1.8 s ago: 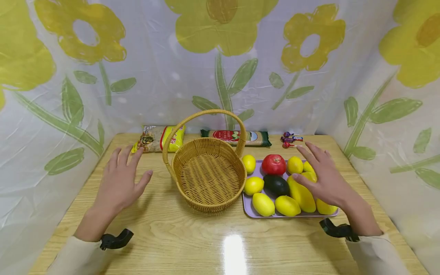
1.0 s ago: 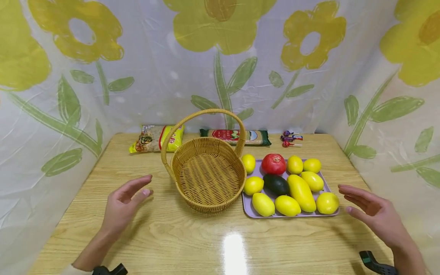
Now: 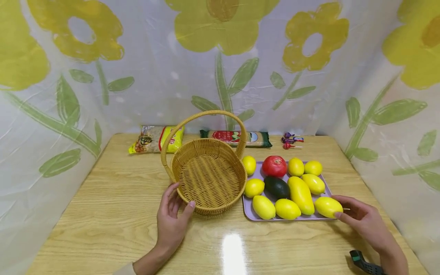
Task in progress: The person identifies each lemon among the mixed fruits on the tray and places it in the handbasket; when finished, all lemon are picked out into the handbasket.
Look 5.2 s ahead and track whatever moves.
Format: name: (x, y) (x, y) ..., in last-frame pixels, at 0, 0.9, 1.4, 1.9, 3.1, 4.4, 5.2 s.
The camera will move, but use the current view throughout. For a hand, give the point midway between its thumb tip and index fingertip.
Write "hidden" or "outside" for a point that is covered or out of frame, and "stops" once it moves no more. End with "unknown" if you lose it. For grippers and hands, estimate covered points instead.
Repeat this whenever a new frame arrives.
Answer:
yellow lemon: (329, 207) (225, 191) (197, 186) stops
yellow lemon: (313, 168) (313, 168) (313, 168) (313, 168) (313, 159) (209, 187) (209, 187)
right hand: (326, 203) (220, 187) (222, 182) (311, 151) (308, 158) (219, 191) (297, 150)

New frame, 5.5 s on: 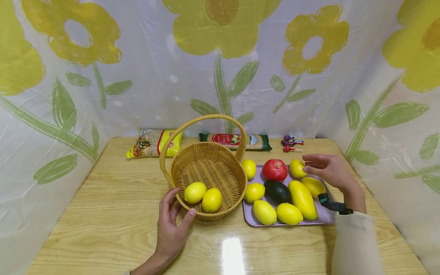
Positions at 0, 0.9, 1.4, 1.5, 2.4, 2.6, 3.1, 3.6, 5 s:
yellow lemon: (298, 169) (297, 158) (244, 185) (235, 191) (185, 185) stops
yellow lemon: (313, 187) (313, 187) (313, 187) (313, 187) (313, 187) (313, 187) (313, 187) (312, 182) (234, 189)
right hand: (296, 162) (292, 156) (239, 181) (230, 186) (244, 192) (280, 186) (315, 183) (309, 183) (228, 185)

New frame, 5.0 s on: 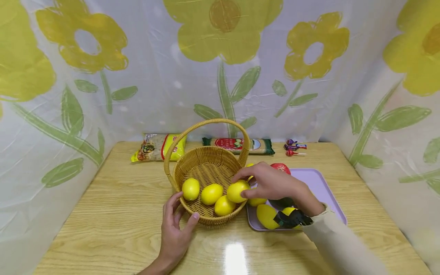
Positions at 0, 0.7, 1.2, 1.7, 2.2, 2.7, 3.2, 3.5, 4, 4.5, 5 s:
yellow lemon: (238, 192) (225, 203) (206, 207) stops
yellow lemon: (292, 217) (292, 217) (292, 217) (292, 217) (292, 216) (290, 205) (236, 198) (215, 208) (193, 197) stops
long yellow mango: (306, 202) (306, 202) (306, 202) (306, 202) (315, 198) stops
right hand: (232, 188) (219, 199) (209, 203) (275, 204) (287, 214) (286, 202) (230, 194) (211, 205) (241, 198) (272, 211) (263, 208)

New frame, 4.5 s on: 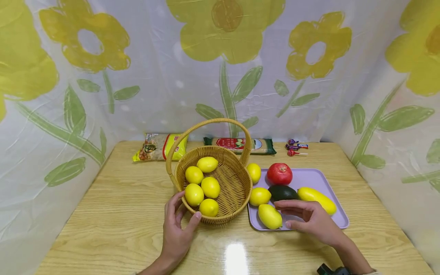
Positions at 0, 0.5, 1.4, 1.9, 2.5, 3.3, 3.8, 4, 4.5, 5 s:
yellow lemon: (269, 216) (268, 214) (215, 207) stops
yellow lemon: (260, 196) (260, 196) (260, 196) (260, 196) (260, 197) (251, 187) (229, 202) (224, 205) (227, 199) (227, 199)
long yellow mango: (317, 201) (317, 201) (317, 201) (317, 201) (335, 200) stops
dark green avocado: (283, 194) (283, 194) (283, 194) (292, 191) (301, 188) stops
right hand: (274, 211) (264, 208) (211, 205) (256, 186) (258, 194) (247, 183) (222, 199) (219, 201) (238, 178) (251, 165)

